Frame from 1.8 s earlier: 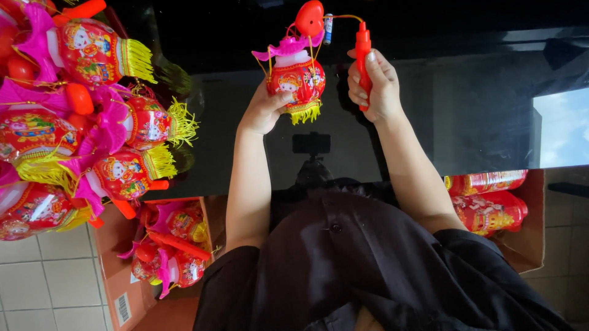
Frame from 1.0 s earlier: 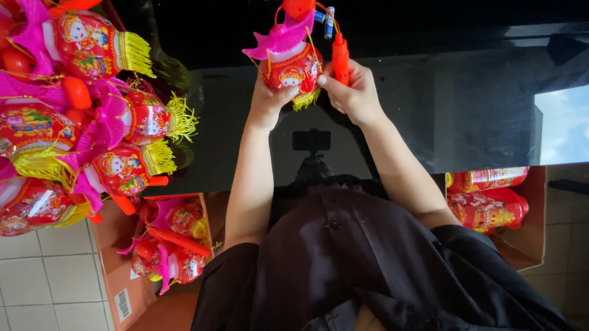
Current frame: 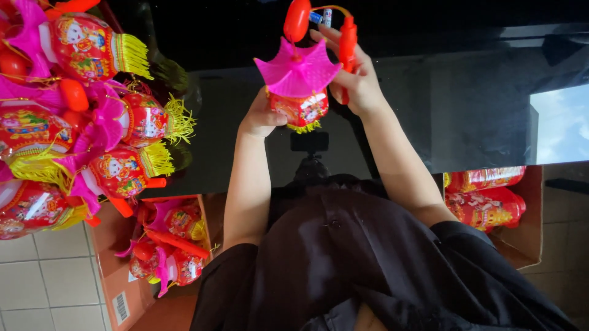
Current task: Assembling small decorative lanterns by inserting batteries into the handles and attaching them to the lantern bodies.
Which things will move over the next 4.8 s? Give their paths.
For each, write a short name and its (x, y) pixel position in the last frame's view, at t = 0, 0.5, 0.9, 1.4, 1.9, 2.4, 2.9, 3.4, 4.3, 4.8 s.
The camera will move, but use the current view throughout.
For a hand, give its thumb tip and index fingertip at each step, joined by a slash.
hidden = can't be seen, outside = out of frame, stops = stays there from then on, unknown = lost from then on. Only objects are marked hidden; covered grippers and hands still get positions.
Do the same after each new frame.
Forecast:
red lantern with pink roof and yellow tassel: (297, 95) (281, 73) (289, 63) (295, 62) (293, 61) (305, 35) (314, 25) (298, 52) (272, 81) (272, 82)
red tube handle: (347, 57) (359, 63) (339, 73) (345, 75) (348, 72) (352, 65) (348, 67) (390, 41) (363, 58) (360, 61)
left hand: (285, 118)/(297, 87) (275, 88)/(276, 61) (285, 85)/(283, 56) (294, 86)/(284, 50) (290, 82)/(282, 47) (309, 66)/(291, 12) (324, 53)/(296, 5) (305, 75)/(284, 33) (275, 95)/(263, 70) (286, 89)/(267, 72)
right hand: (325, 70)/(322, 33) (367, 49)/(341, 47) (318, 81)/(321, 80) (320, 85)/(327, 83) (325, 85)/(331, 75) (329, 82)/(327, 51) (318, 77)/(320, 79) (400, 28)/(369, 44) (371, 44)/(350, 52) (366, 45)/(346, 52)

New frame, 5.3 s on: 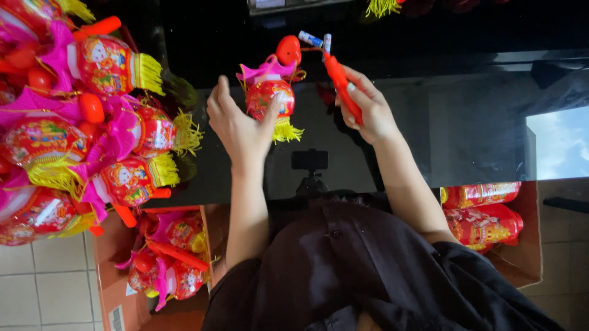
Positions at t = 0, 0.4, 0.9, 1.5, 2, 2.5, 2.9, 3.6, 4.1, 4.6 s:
red lantern with pink roof and yellow tassel: (270, 99) (252, 87) stops
red tube handle: (343, 88) (343, 91) (336, 91) (335, 93) (335, 91) (331, 89) (338, 94) (304, 92) (313, 93) (314, 95)
left hand: (285, 101)/(234, 84) (339, 79)/(341, 65) (314, 77)/(319, 68) (310, 78)/(316, 69) (309, 77)/(315, 68) (307, 75)/(314, 67) (299, 72)/(307, 69) (294, 74)/(310, 87) (300, 72)/(314, 84) (304, 75)/(314, 85)
right hand: (349, 89)/(340, 71) (351, 98)/(346, 84) (346, 102)/(352, 86) (353, 102)/(351, 107) (349, 103)/(351, 92) (341, 107)/(348, 83) (344, 102)/(349, 86) (314, 34)/(319, 28) (311, 30)/(311, 17) (321, 32)/(325, 29)

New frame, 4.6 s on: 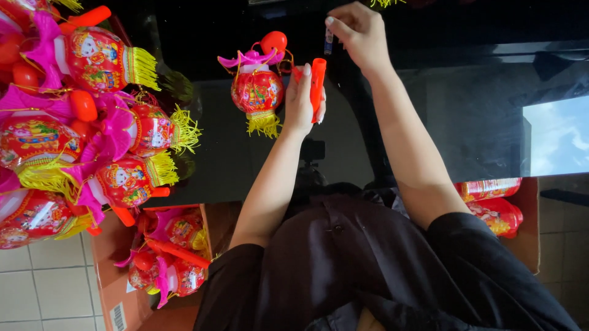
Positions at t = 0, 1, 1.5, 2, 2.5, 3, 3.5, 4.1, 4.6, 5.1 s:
red tube handle: (317, 89) (322, 91) (349, 81) (340, 83) (337, 85) (336, 86) (336, 81) (335, 82) (335, 87) (338, 86)
blue and white battery: (329, 40) (328, 60) (371, 52) hidden hidden hidden hidden hidden hidden hidden
left hand: (306, 68)/(316, 78) (315, 71)/(321, 82) (317, 71)/(325, 71) (327, 69)/(327, 60) (330, 71)/(325, 57) (335, 70)/(328, 56) (333, 71)/(325, 51) (332, 72)/(324, 52) (331, 75)/(324, 57) (333, 76)/(331, 56)
right hand: (325, 22)/(328, 18) (328, 57)/(326, 47) (359, 66)/(353, 60) (333, 87)/(334, 72) (329, 90)/(337, 74) (329, 90)/(336, 74) (334, 90)/(336, 75) (334, 92)/(337, 80) (328, 95)/(335, 78) (333, 101)/(341, 83)

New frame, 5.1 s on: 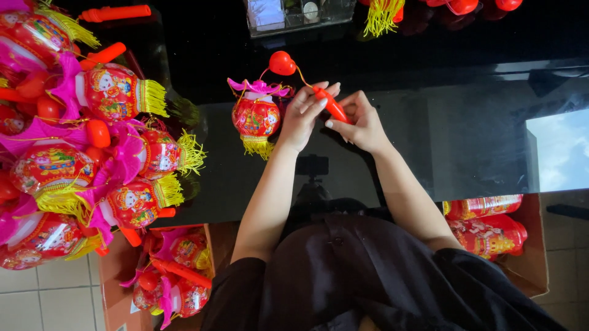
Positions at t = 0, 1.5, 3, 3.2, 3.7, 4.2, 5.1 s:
red tube handle: (335, 109) (340, 115) (337, 113) (342, 116) (338, 114) (344, 119) (339, 117)
right hand: (330, 124)/(337, 106) (335, 113)/(331, 108) (336, 115)/(330, 110) (340, 108)/(330, 110) (336, 117)/(334, 115) (341, 115)/(338, 111) (338, 114)/(332, 118)

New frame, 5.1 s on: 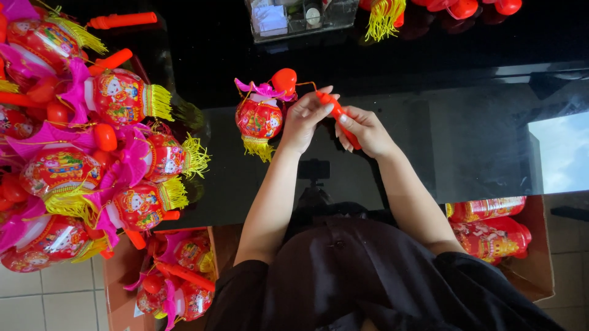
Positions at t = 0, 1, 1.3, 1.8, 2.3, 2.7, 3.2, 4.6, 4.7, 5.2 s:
red lantern with pink roof and yellow tassel: (259, 117) (259, 117) (259, 117) (259, 117) (259, 117) (259, 117) (259, 117) (259, 117) (259, 117) (275, 102)
right hand: (340, 117)/(334, 122) (340, 115)/(334, 118) (337, 117)/(340, 112) (340, 113)/(331, 107) (337, 116)/(334, 109) (340, 112)/(332, 108) (331, 122)/(333, 111) (338, 116)/(330, 120) (341, 114)/(330, 124) (344, 110)/(329, 134)

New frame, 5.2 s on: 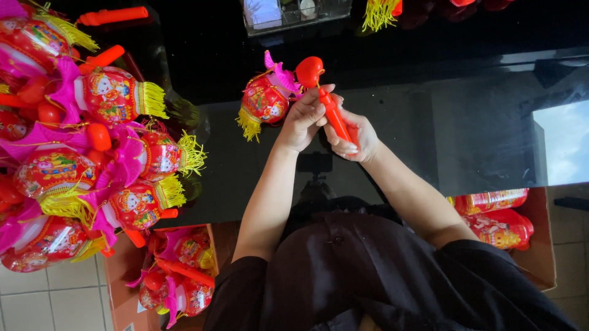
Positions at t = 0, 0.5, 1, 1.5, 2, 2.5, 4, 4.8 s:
red lantern with pink roof and yellow tassel: (266, 98) (271, 95) (275, 96) (276, 95) (275, 92) (337, 173) (293, 103) (295, 104)
red tube handle: (336, 120) (335, 120) (337, 118) (337, 119) (344, 115) (385, 127) (354, 100) (356, 98)
left hand: (324, 107)/(331, 84) (328, 102)/(338, 90) (328, 102)/(342, 89) (329, 103)/(345, 90) (333, 143)/(331, 120) (298, 188)/(288, 87) (283, 103)/(286, 91) (281, 109)/(288, 97)
right hand: (342, 104)/(327, 129) (340, 110)/(327, 119) (341, 106)/(327, 119) (342, 108)/(327, 120) (345, 107)/(334, 113) (377, 144)/(366, 119) (357, 89)/(343, 90) (359, 87)/(343, 84)

